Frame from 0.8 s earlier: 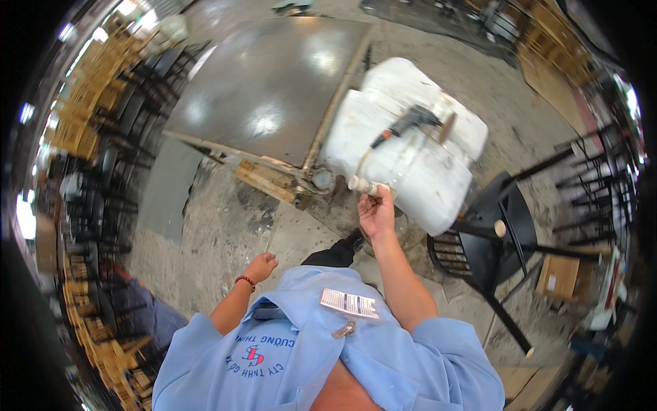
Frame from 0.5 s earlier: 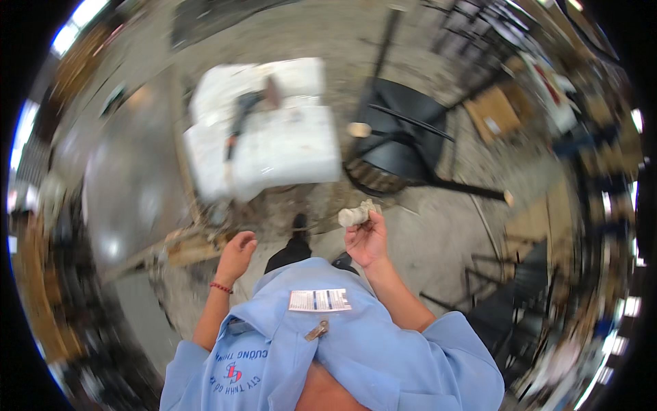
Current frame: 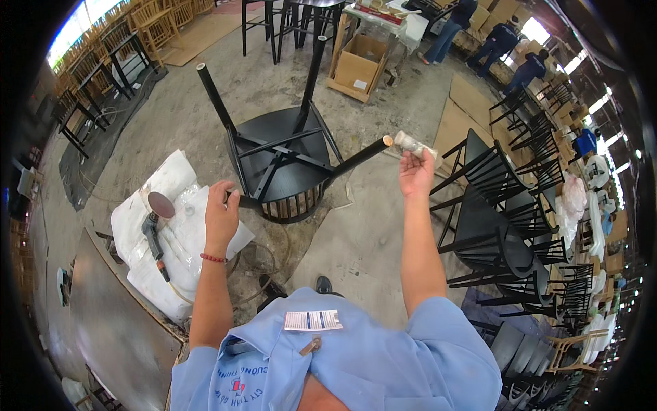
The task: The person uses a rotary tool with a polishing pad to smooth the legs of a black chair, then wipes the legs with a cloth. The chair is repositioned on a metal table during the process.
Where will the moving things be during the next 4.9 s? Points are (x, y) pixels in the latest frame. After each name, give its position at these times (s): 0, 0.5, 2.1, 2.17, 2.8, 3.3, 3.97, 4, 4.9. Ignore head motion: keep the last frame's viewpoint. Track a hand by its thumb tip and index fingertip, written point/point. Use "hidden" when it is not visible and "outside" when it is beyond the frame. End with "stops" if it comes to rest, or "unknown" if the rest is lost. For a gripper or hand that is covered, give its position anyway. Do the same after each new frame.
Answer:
small bottle wrapped in cream cloth: (415, 147) (410, 143) (401, 125) (401, 125) (401, 127) (226, 181) (229, 175) (226, 177) (222, 46)
left hand: (235, 195)/(229, 184) (232, 199)/(231, 188) (233, 203)/(234, 192) (233, 203)/(234, 192) (240, 202)/(230, 190) (254, 195)/(245, 188) (258, 199)/(247, 191) (257, 199)/(246, 191) (255, 206)/(247, 199)
right hand: (425, 149)/(416, 147) (416, 139)/(413, 139) (394, 127)/(402, 116) (394, 128)/(402, 117) (392, 130)/(398, 121) (224, 195)/(225, 173) (224, 194)/(224, 169) (222, 194)/(222, 170) (219, 53)/(224, 48)

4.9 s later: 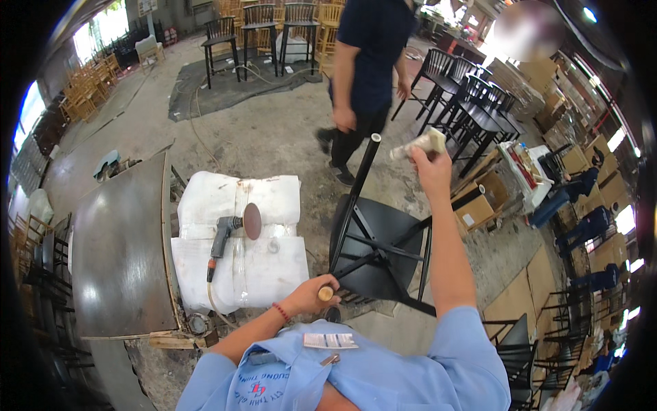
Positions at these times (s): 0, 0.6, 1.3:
small bottle wrapped in cream cloth: (421, 145) (386, 120) (416, 107)
right hand: (415, 151)/(420, 146) (381, 123)/(387, 112) (408, 114)/(416, 110)

